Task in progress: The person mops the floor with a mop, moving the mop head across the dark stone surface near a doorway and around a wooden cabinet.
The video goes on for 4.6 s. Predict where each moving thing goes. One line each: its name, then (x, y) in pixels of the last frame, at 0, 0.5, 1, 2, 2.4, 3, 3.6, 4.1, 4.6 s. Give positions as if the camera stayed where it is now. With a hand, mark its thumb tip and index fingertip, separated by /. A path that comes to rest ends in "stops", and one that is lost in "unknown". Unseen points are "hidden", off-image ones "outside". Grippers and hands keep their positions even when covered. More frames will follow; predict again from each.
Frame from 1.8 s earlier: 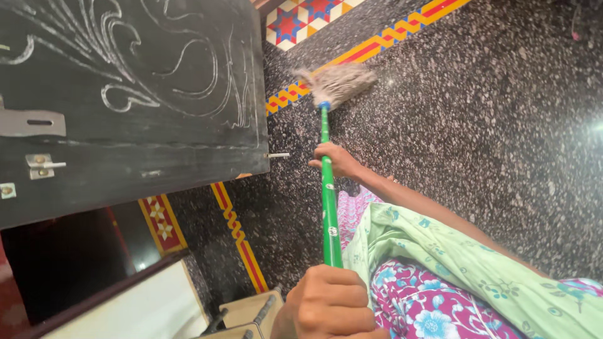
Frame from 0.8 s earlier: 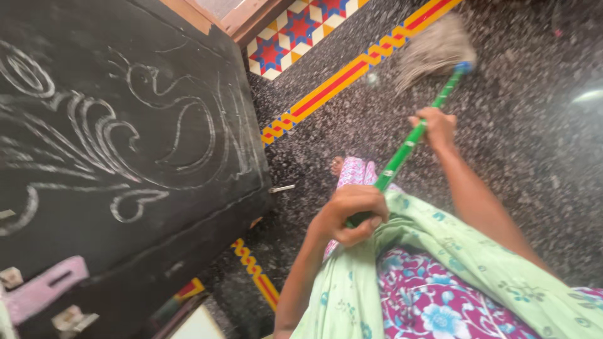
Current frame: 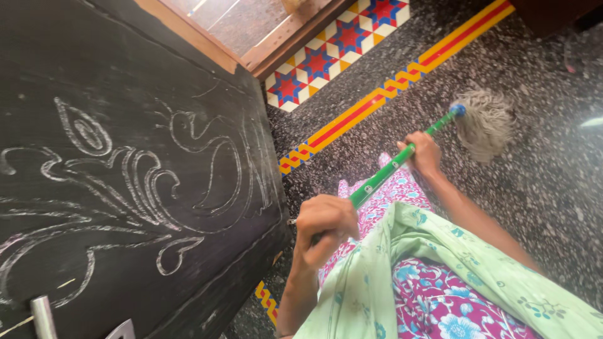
green-handled string mop: (407, 153) (295, 153) (304, 134) (375, 21) (264, 43) (219, 15) outside outside outside
left hand: (341, 244)/(352, 236) (309, 288)/(300, 294) (300, 247)/(289, 248) (367, 68)/(371, 64) (308, 126)/(309, 133) (187, 42)/(184, 59) (170, 0)/(176, 41) outside outside
right hand: (398, 145)/(406, 148) (296, 161)/(297, 158) (312, 150)/(307, 149) (353, 58)/(362, 58) (257, 66)/(267, 62) (247, 52)/(247, 48) (270, 25)/(272, 20) outside outside

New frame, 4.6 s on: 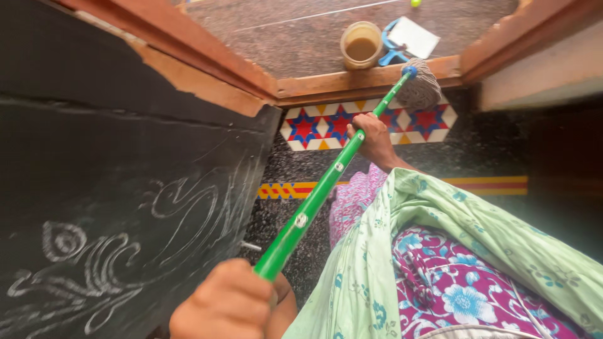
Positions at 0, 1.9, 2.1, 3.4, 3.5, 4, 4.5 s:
green-handled string mop: (351, 149) (383, 144) (405, 128) (229, 188) (228, 188) (246, 207) (301, 261)
left hand: (260, 311)/(252, 317) (303, 304)/(294, 301) (341, 273)/(335, 272) outside outside outside outside
right hand: (348, 128)/(357, 131) (376, 131)/(378, 135) (401, 106)/(405, 113) (244, 148)/(257, 149) (236, 149)/(250, 151) (256, 180)/(259, 176) (308, 231)/(308, 226)

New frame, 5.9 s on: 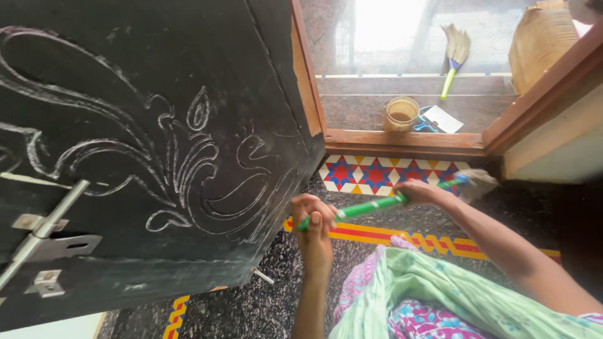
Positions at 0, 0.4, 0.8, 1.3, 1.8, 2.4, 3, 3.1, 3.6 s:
green-handled string mop: (396, 200) (336, 193) (346, 245) (419, 256) (550, 327) (443, 321) outside outside outside
left hand: (315, 212)/(320, 203) (330, 219)/(320, 202) (408, 306)/(421, 294) (444, 303)/(439, 292) outside outside outside outside outside
right hand: (401, 205)/(396, 200) (328, 197)/(326, 185) (322, 231)/(317, 215) (404, 244)/(404, 238) (512, 297)/(519, 304) (418, 285)/(425, 291) (295, 320)/(289, 311) (291, 327)/(287, 318) outside

